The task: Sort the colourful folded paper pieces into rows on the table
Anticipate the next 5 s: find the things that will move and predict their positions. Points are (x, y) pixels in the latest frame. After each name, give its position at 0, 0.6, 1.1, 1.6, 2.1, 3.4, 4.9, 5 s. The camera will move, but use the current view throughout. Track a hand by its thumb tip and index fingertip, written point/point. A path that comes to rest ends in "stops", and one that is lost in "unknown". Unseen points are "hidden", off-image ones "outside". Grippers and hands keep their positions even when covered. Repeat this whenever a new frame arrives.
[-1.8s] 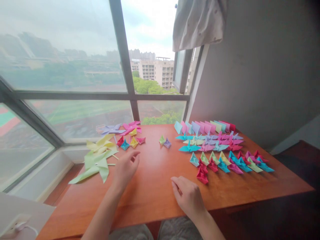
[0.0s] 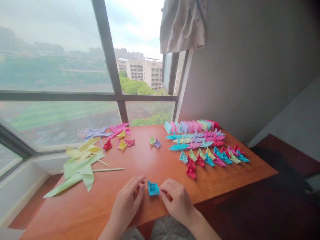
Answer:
blue paper boat: (153, 189) (202, 172) (200, 171) stops
yellow paper boat: (122, 145) (122, 145) (122, 145) (122, 145) (122, 145) (155, 179) (209, 168) (209, 169)
left hand: (142, 186)/(146, 180) (142, 187)/(145, 182) (141, 188)/(144, 181) (141, 191)/(147, 187) (120, 151)/(119, 149) (141, 183)/(144, 177) (142, 184)/(145, 183) (142, 184)/(145, 183)
right hand: (164, 191)/(161, 195) (210, 179)/(208, 177) (206, 177)/(204, 172) (176, 185)/(170, 181) (158, 184)/(153, 182) (164, 182)/(160, 183) (215, 175)/(214, 170) (215, 174)/(215, 169)

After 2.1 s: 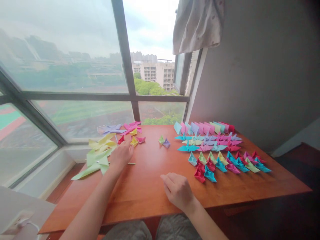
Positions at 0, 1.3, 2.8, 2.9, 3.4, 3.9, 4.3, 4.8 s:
yellow paper boat: (134, 142) (163, 176) (220, 173) stops
pink paper boat: (141, 140) (141, 140) (141, 140) (141, 140) (141, 140) (141, 140) (144, 145) (162, 183)
left hand: (132, 146)/(131, 144) (149, 178)/(152, 173) (150, 179)/(153, 179) (151, 179)/(153, 179) (145, 161)/(147, 159) (136, 141)/(139, 139) (139, 147)/(142, 148) (154, 184)/(159, 185)
right hand: (166, 182)/(160, 179) (171, 180)/(167, 180) (226, 181)/(226, 175) (227, 180)/(226, 174) (177, 180)/(172, 175) (174, 179)/(168, 176) (174, 177)/(170, 175) (171, 180)/(168, 177)

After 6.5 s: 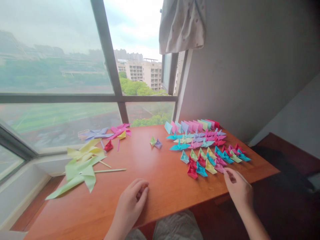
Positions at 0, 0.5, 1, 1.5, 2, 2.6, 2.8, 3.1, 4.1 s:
light green paper boat: (153, 141) (153, 141) (153, 141) (152, 144) (154, 181) (161, 179) (191, 168) (233, 165) (230, 166)
left hand: (147, 188)/(149, 188) (147, 185)/(150, 182) (152, 150)/(153, 147) (148, 149)/(149, 151) (144, 183)/(149, 185) (145, 186)/(148, 184) stops
right hand: (225, 172)/(226, 170) (199, 172)/(196, 168) (172, 179)/(167, 177) (172, 178)/(167, 177) (170, 181)/(166, 179) (173, 183)/(169, 184) (203, 176)/(200, 174) (243, 174)/(243, 170) (239, 172)/(239, 169)

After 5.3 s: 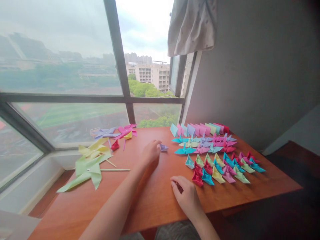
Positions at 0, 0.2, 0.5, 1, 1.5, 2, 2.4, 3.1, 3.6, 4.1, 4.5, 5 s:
purple paper boat: (163, 148) (163, 147) (160, 160) (162, 190) (168, 183) (254, 175) (252, 178) stops
red paper boat: (115, 145) (115, 145) (115, 145) (115, 145) (115, 145) (115, 145) (115, 145) (115, 145) (115, 145) (115, 145) (116, 145) (127, 148)
left hand: (159, 148)/(162, 144) (159, 148)/(161, 148) (152, 161)/(156, 161) (151, 190)/(156, 192) (148, 189)/(153, 186) (150, 189)/(152, 188) (149, 188)/(151, 188) (150, 189)/(152, 188) (144, 179)/(148, 177) (113, 149)/(114, 146) (113, 149)/(113, 148) (122, 154)/(124, 155)
right hand: (175, 183)/(170, 182) (175, 183)/(170, 182) (175, 182)/(171, 181) (171, 187)/(168, 187) (178, 184)/(176, 186) (265, 184)/(266, 182) (261, 184)/(261, 184) (259, 183)/(259, 182) (185, 184)/(181, 182) (175, 189)/(170, 187) stops

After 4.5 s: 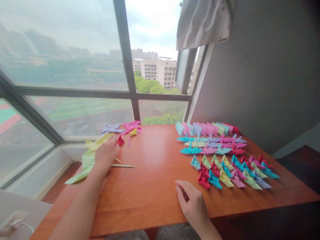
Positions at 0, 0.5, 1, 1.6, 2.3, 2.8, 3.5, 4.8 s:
red paper boat: (121, 141) (132, 144) (171, 187) (169, 190) (254, 178) (274, 183) stops
left hand: (118, 144)/(118, 144) (127, 150)/(129, 151) (160, 189)/(162, 195) (161, 189)/(165, 194) (155, 185)/(157, 184) (155, 185)/(157, 184) (155, 186)/(157, 184) (130, 134)/(131, 135)
right hand: (180, 189)/(174, 185) (180, 189)/(174, 185) (182, 186)/(177, 181) (178, 189)/(174, 190) (266, 188)/(266, 185) (288, 192)/(286, 190) (290, 189)/(291, 185) (175, 181)/(171, 180)

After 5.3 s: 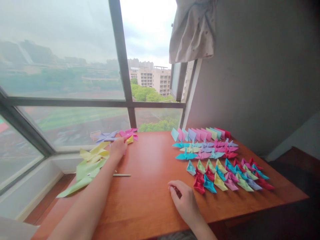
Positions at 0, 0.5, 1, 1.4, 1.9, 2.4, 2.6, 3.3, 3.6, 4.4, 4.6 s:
yellow paper boat: (130, 140) (143, 148) (163, 190) (161, 192) (178, 184) (284, 180) (277, 180) (274, 182) stops
left hand: (126, 142)/(127, 142) (136, 150)/(139, 149) (152, 188)/(155, 191) (149, 192)/(152, 193) (150, 190)/(151, 183) (151, 191)/(152, 187) (152, 191)/(152, 187) (151, 191)/(153, 188) (152, 191)/(153, 188) (151, 193)/(155, 191) (150, 192)/(154, 190)
right hand: (172, 187)/(167, 187) (173, 188)/(168, 187) (174, 188)/(170, 187) (172, 192)/(169, 194) (189, 190)/(187, 192) (299, 188)/(300, 190) (288, 189)/(288, 190) (283, 189)/(285, 189) (288, 187)/(289, 186) (161, 187)/(156, 185) (157, 185)/(153, 183)

